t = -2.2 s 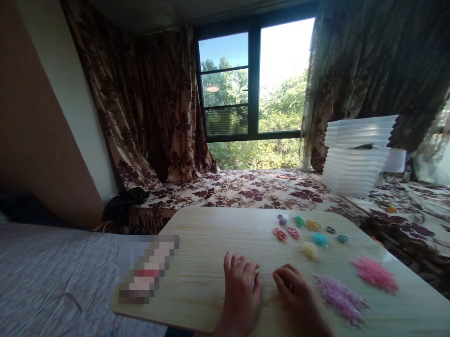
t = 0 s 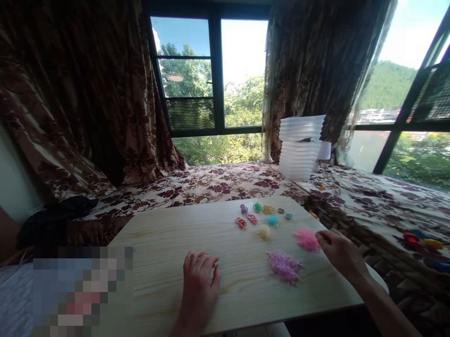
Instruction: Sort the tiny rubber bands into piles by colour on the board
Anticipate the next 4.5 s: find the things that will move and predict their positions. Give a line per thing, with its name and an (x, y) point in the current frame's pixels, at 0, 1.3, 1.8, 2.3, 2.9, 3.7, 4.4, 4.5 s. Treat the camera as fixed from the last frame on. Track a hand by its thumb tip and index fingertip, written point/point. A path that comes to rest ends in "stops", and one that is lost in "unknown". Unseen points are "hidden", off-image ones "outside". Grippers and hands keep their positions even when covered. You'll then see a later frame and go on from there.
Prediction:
pile of purple rubber bands: (284, 266) (278, 265) (276, 267) (273, 269) (272, 266) (267, 268) (262, 264) (259, 262)
left hand: (213, 263)/(220, 262) (213, 262)/(219, 261) (214, 263)/(221, 262) (265, 276)/(257, 250) (266, 267)/(271, 259) (275, 290)/(264, 248) (248, 255)/(254, 249) (255, 263)/(255, 250)
right hand: (316, 233)/(314, 237) (270, 266)/(268, 248) (266, 261)/(256, 256) (294, 251)/(286, 248) (295, 265)/(284, 263) (284, 263)/(275, 266) (280, 273)/(277, 278) (273, 284)/(275, 287)

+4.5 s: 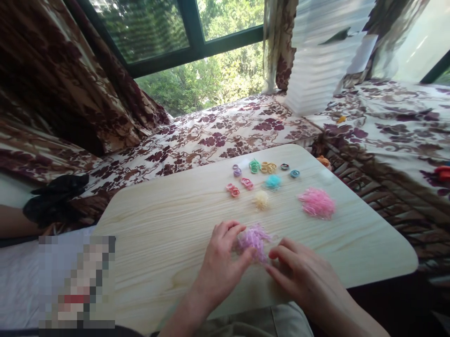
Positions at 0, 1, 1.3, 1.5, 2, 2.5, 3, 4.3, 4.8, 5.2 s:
pile of purple rubber bands: (253, 242) (268, 246) (262, 245) (261, 240) (260, 252) (263, 251) (267, 249) (271, 247) stops
left hand: (248, 245)/(248, 228) (287, 264)/(264, 220) (239, 233)/(235, 214) (249, 236)/(247, 216) (222, 229)/(228, 210) (225, 235)/(223, 218) (221, 232)/(221, 216) (205, 237)/(206, 221) (195, 238)/(197, 223) (197, 239)/(199, 224)
right hand: (270, 262)/(272, 264) (293, 235)/(282, 232) (280, 231)/(268, 221) (268, 236)/(254, 222) (263, 239)/(250, 229) (255, 251)/(248, 247) (262, 246)/(252, 240) (256, 193)/(246, 185) (227, 193)/(230, 189) (235, 185)/(230, 181)

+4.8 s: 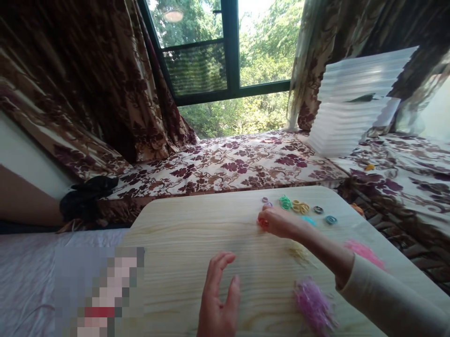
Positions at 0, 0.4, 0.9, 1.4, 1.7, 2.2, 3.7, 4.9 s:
single pink rubber band: hidden hidden hidden (251, 215) (275, 216) hidden hidden hidden
left hand: (232, 274)/(232, 256) (232, 276)/(233, 258) (231, 274)/(231, 258) (227, 271)/(228, 256) (233, 271)/(234, 255) (238, 275)/(238, 258) (237, 274)/(243, 265) (239, 275)/(243, 264)
right hand: (257, 228)/(259, 223) (268, 221)/(261, 215) (254, 215)/(256, 210) (250, 213)/(252, 208) (273, 213)/(277, 209) (278, 226)/(277, 222) (280, 223)/(276, 213) (316, 219)/(305, 215)

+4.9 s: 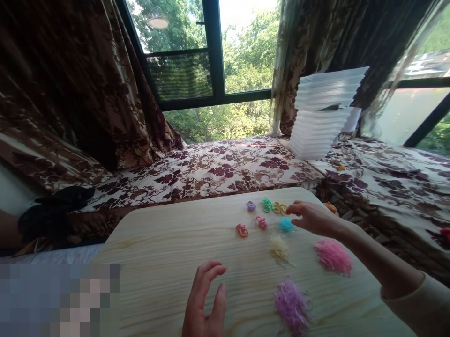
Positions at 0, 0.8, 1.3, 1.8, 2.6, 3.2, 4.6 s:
left hand: (220, 282)/(224, 270) (216, 275)/(216, 258) unknown
right hand: (294, 219)/(284, 215) (286, 230)/(277, 223) (286, 227)/(279, 224) (292, 226)/(283, 220) (299, 214)/(296, 207) (298, 212)/(301, 207) (262, 206)/(260, 200)

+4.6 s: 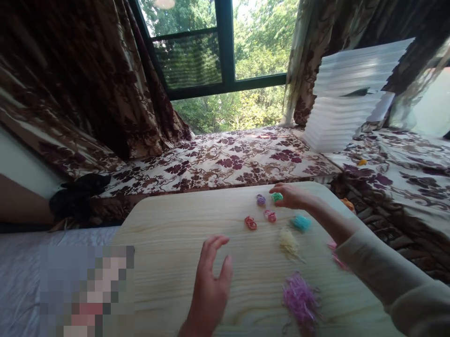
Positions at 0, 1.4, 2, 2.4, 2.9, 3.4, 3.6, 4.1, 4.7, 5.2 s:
left hand: (226, 254)/(229, 240) (281, 202)/(277, 195) (280, 199)/(278, 191) (286, 201)/(284, 193) (298, 228)/(287, 214) (301, 224)/(297, 215) (299, 222)/(294, 212) (278, 244)/(283, 233) (250, 263)/(256, 253) (292, 259)/(280, 232)
right hand: (272, 200)/(270, 194) (285, 209)/(283, 204) (286, 210)/(283, 205) (311, 201)/(300, 202) (308, 228)/(305, 217) (302, 223)/(303, 218) (329, 227)/(317, 215) (338, 258)/(326, 241) (329, 251)/(316, 238) (306, 259)/(306, 256)

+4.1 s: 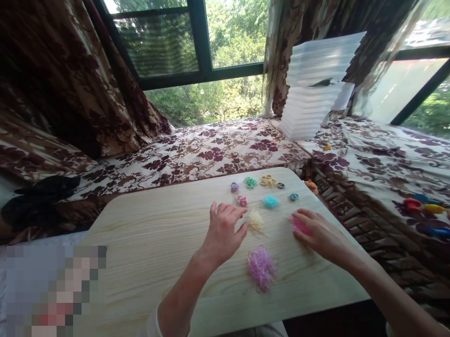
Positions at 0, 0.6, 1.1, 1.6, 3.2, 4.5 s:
left hand: (244, 222)/(248, 213) (219, 242)/(225, 233) (257, 234)/(249, 213) (257, 229)/(253, 216) (245, 254)/(238, 241) (263, 292)/(253, 257)
right hand: (295, 228)/(288, 216) (287, 223)/(279, 214) (270, 233)/(270, 231) (265, 225)/(266, 228) (275, 239)/(269, 234) (275, 277)/(261, 255)

